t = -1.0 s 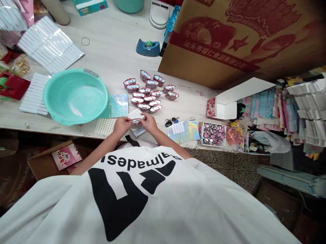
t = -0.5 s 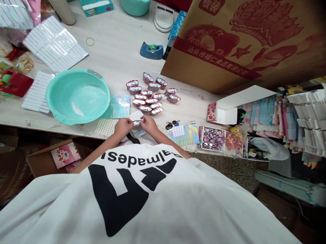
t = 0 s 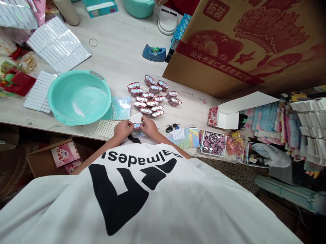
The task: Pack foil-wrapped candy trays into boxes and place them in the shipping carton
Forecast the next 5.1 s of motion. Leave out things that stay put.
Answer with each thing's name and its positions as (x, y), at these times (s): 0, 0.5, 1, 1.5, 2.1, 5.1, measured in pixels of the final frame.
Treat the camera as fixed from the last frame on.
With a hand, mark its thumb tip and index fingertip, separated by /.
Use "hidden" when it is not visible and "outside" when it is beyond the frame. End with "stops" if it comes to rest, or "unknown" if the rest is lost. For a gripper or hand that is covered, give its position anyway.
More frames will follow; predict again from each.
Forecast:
foil-wrapped candy tray: (137, 125) (138, 125) (139, 125) (157, 124) (151, 122) (147, 125)
left hand: (133, 126)/(133, 126) (137, 124)/(137, 122) (136, 126)/(138, 123) (139, 124)/(139, 121) (132, 147)/(131, 142) unknown
right hand: (142, 125)/(140, 122) (139, 124)/(140, 124) (140, 125)/(140, 124) (155, 127)/(158, 123) (153, 126)/(153, 120) (150, 128)/(148, 122)

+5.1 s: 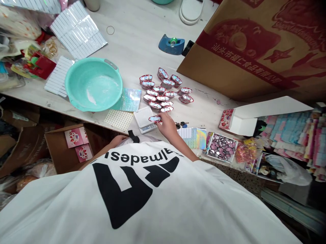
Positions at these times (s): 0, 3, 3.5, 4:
foil-wrapped candy tray: (154, 119) (205, 94) (206, 87) (210, 95)
right hand: (157, 122)/(156, 116) (183, 106)/(181, 102) (182, 105)/(180, 87) (183, 105)/(183, 98)

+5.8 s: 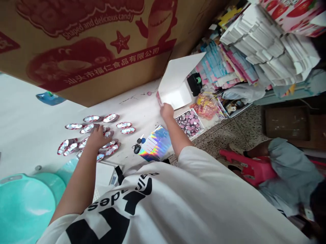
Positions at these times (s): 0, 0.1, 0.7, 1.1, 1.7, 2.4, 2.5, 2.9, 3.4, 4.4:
pink strawberry candy box: hidden (165, 99) (140, 103) (140, 103) (140, 103) (140, 103) (140, 103) (140, 103) (138, 113) (136, 120)
foil-wrapped candy tray: (124, 125) (124, 125) (124, 125) (119, 128) (157, 104) (138, 92) (137, 93) (141, 104) (143, 112) (143, 112)
stack of foil candy trays: (128, 130) (128, 130) hidden hidden (157, 113) (142, 100) (142, 100) (144, 113) (144, 118) (144, 118)
bunch of foil candy trays: (106, 134) (106, 134) (106, 132) (108, 132) (141, 106) (133, 104) (133, 105) (131, 117) stops
left hand: (111, 138)/(102, 126) (111, 137)/(103, 126) (111, 138)/(105, 129) (110, 138)/(105, 129) (140, 111)/(140, 101) (133, 108)/(130, 98) (133, 107)/(130, 99) (129, 116)/(119, 107) (129, 125)/(125, 117) (117, 155)/(114, 141)

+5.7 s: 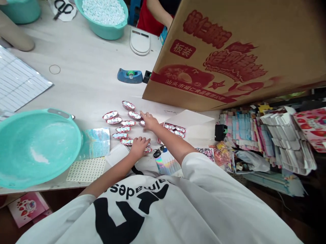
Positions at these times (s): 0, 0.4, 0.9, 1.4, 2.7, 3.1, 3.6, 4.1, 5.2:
pink strawberry candy box: (174, 129) (174, 129) (174, 129) (174, 129) (174, 139) (173, 139) (177, 137) stops
bunch of foil candy trays: (146, 147) (146, 149) (178, 141) (171, 138) hidden hidden hidden hidden hidden
bunch of foil candy trays: (143, 123) (148, 126) (184, 143) (177, 140) hidden hidden hidden hidden hidden
left hand: (146, 153)/(150, 140) (144, 151)/(148, 143) (175, 147)/(177, 136) (167, 141)/(172, 131) (167, 143)/(166, 125) (162, 155)/(172, 142) (166, 144)/(173, 134) (164, 144)/(163, 136) (162, 143)/(163, 136)
right hand: (145, 128)/(141, 112) (148, 131)/(148, 118) (182, 150)/(186, 134) (178, 144)/(176, 134) (185, 139)/(182, 131) (175, 155)/(182, 140) (182, 155)/(182, 149) (184, 148)/(183, 148) (184, 147)/(182, 147)

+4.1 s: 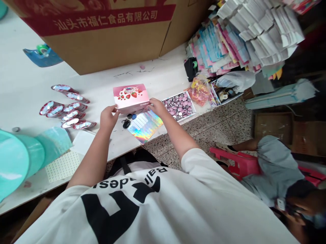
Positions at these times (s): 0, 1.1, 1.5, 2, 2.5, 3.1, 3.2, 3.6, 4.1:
left hand: (120, 111)/(116, 104) (119, 111)/(117, 105) (119, 111)/(121, 107) (122, 114)/(121, 104) (122, 114)/(123, 107) (128, 116)/(123, 107) (127, 115)/(123, 107) (123, 112)/(123, 109) (123, 113)/(120, 107)
right hand: (147, 105)/(147, 106) (147, 105)/(147, 106) (148, 106)/(147, 105) (147, 106)/(150, 99) (130, 109)/(124, 102) (131, 108)/(126, 102) (131, 109)/(126, 102) (132, 108)/(125, 101) (129, 111)/(126, 104)

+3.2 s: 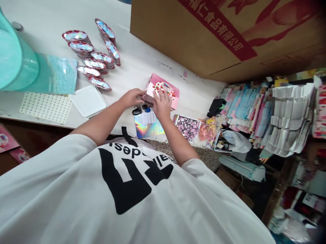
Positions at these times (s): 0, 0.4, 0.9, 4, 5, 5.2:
pink strawberry candy box: (321, 112) (321, 112) hidden (172, 86) (174, 81) (174, 81)
stack of foil candy trays: (89, 71) (89, 71) (89, 71) (89, 71) (104, 75) (109, 77)
left hand: (146, 104)/(147, 93) (147, 99)/(147, 95) (146, 100)/(146, 92) (88, 138)/(96, 135) (100, 88)/(101, 69) (105, 88)/(106, 70)
right hand: (155, 102)/(154, 92) (156, 102)/(155, 91) (151, 102)/(153, 93) (149, 97)/(153, 88) (108, 88)/(107, 76) (119, 72)/(111, 59)

